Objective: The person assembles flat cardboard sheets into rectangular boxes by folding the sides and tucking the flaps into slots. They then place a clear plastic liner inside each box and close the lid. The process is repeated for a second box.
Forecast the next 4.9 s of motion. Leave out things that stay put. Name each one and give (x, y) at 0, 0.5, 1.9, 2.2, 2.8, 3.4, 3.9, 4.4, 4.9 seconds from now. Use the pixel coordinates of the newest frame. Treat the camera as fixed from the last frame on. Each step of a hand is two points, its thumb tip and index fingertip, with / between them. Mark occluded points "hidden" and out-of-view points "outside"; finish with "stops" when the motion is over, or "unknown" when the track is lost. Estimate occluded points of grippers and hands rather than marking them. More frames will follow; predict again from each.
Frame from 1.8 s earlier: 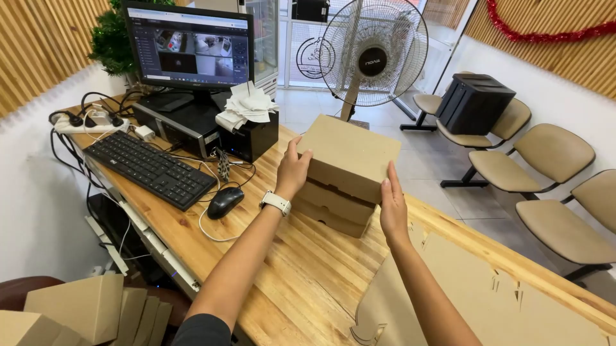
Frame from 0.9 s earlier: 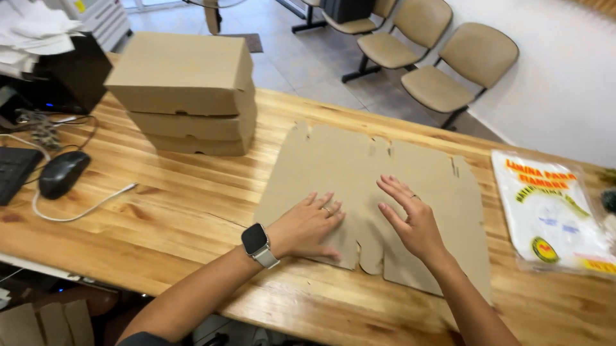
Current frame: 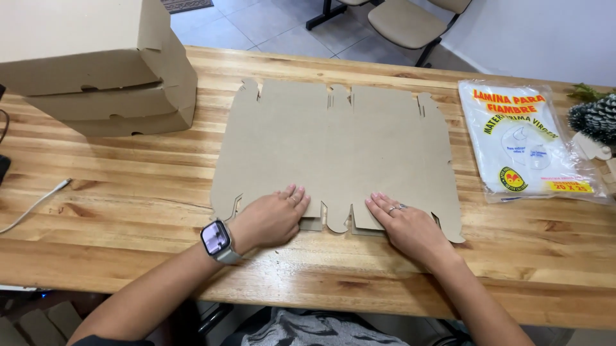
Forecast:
die-cut cardboard box sheet: (337, 152) (334, 152) (334, 150) (333, 149) (336, 150) (336, 149) (334, 151) (329, 155) (324, 160)
left hand: (292, 226)/(306, 198) (300, 172)/(315, 162) (332, 184)/(333, 155) (333, 248)/(350, 198) (341, 209)/(345, 201) (349, 193)/(358, 171) (351, 195)/(354, 167) (327, 187)/(321, 156) (227, 229)/(222, 190)
right hand: (394, 223)/(370, 204) (375, 209)/(369, 184) (348, 201)/(345, 171) (360, 205)/(363, 169) (355, 214)/(362, 171) (359, 208)/(362, 173) (347, 206)/(350, 174) (328, 211)/(345, 169) (290, 230)/(279, 198)

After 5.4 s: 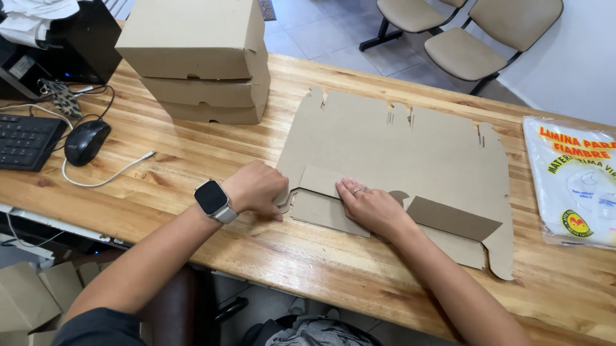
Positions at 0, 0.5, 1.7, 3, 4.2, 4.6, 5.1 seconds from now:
left hand: (279, 223)/(272, 193) (293, 194)/(296, 155) (414, 225)/(441, 211) (419, 236)/(437, 219) (339, 234)/(347, 188) (344, 167)/(349, 151) (341, 142)/(353, 107)
right hand: (350, 205)/(341, 185) (348, 217)/(340, 197) (420, 227)/(428, 214) (479, 231)/(502, 190) (460, 252)/(431, 231) (424, 195)/(416, 186) (389, 155)/(386, 116)

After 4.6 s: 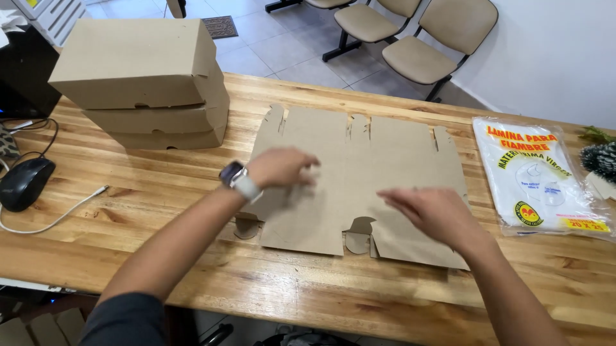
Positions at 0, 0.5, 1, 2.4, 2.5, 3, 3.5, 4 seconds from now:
die-cut cardboard box sheet: (358, 181) (356, 180) (355, 183) (352, 191) stops
left hand: (312, 182)/(317, 165) (310, 155)/(319, 120) (311, 157)/(319, 113) (328, 169)/(320, 143) (323, 162)/(320, 143) (316, 159)/(318, 142) (320, 163)/(313, 147) (321, 162)/(314, 146)
right hand: (391, 204)/(383, 195) (357, 164)/(352, 126) (357, 163)/(348, 151) (360, 161)/(359, 152) (371, 153)/(366, 150) (376, 166)/(383, 131) (388, 175)/(408, 146) (394, 171)/(405, 152)

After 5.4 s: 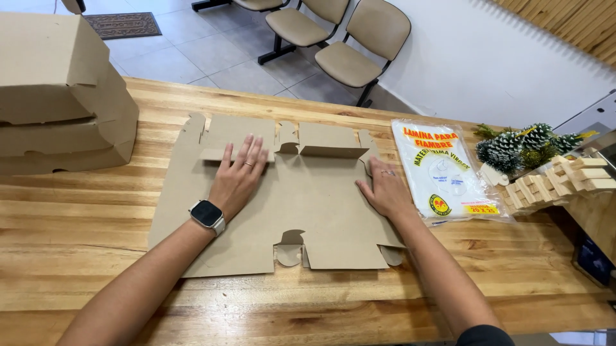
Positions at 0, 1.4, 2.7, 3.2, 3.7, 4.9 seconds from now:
die-cut cardboard box sheet: (287, 197) (289, 193) (291, 194) (291, 192) (288, 190) (295, 185)
left hand: (259, 170)/(265, 150) (358, 214)/(345, 164) (364, 171)/(362, 152) (344, 171)/(344, 154) (343, 170)/(342, 153) (360, 219)/(357, 226)
right hand: (359, 181)/(372, 160) (358, 260)/(369, 208) (384, 218)/(378, 199) (346, 157)/(356, 142) (347, 226)/(350, 196) (407, 237)/(406, 235)

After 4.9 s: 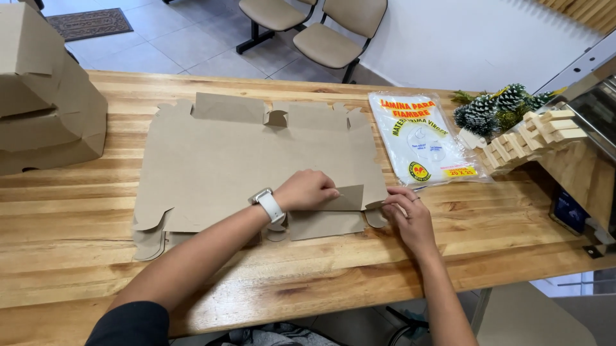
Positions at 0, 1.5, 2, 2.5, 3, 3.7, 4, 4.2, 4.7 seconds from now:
die-cut cardboard box sheet: (269, 165) (268, 169) (271, 174) (273, 173) (273, 175) (274, 177) (271, 170) stops
left hand: (335, 192)/(334, 199) (328, 136)/(326, 121) (321, 137)/(325, 133) (324, 130)/(328, 130) (326, 125)/(327, 125) (313, 132)/(327, 126) (214, 157)/(237, 148) (176, 185)/(150, 163) (185, 193)/(151, 145)
right hand: (384, 206)/(384, 204) (365, 162)/(367, 158) (357, 148)/(367, 137) (366, 124)/(368, 120) (354, 119)/(349, 116) (354, 122)/(350, 115) (292, 151)/(284, 131) (213, 246)/(210, 197) (219, 231)/(206, 157)

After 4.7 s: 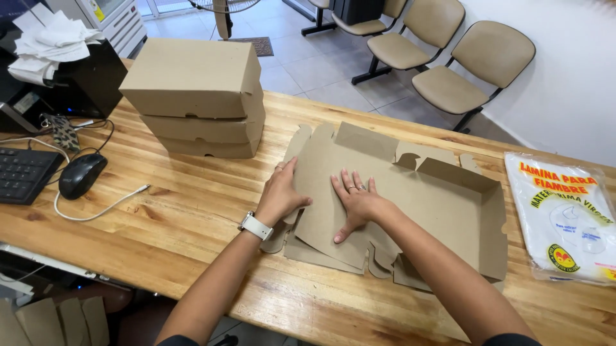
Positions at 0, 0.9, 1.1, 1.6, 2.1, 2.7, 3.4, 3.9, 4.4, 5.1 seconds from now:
die-cut cardboard box sheet: (393, 207) (394, 209) (392, 206) (393, 203) (392, 199) (397, 199) (399, 210) (402, 216) (403, 220) (406, 219)
left hand: (313, 204)/(297, 157) (359, 150)/(348, 132) (355, 195)/(347, 165) (283, 188)/(301, 190) (289, 208)/(291, 199) (309, 200)/(308, 196) (332, 214)/(326, 186) (315, 148)/(317, 140) (328, 149)/(335, 147) (328, 150)/(334, 149)
right hand: (332, 246)/(334, 177) (353, 228)/(365, 169) (359, 227)/(365, 167) (361, 228)/(361, 174) (341, 206)/(337, 203) (343, 224)/(335, 216) (352, 243)/(344, 223) (358, 165)/(355, 145) (360, 164)/(357, 161) (363, 165)/(361, 163)

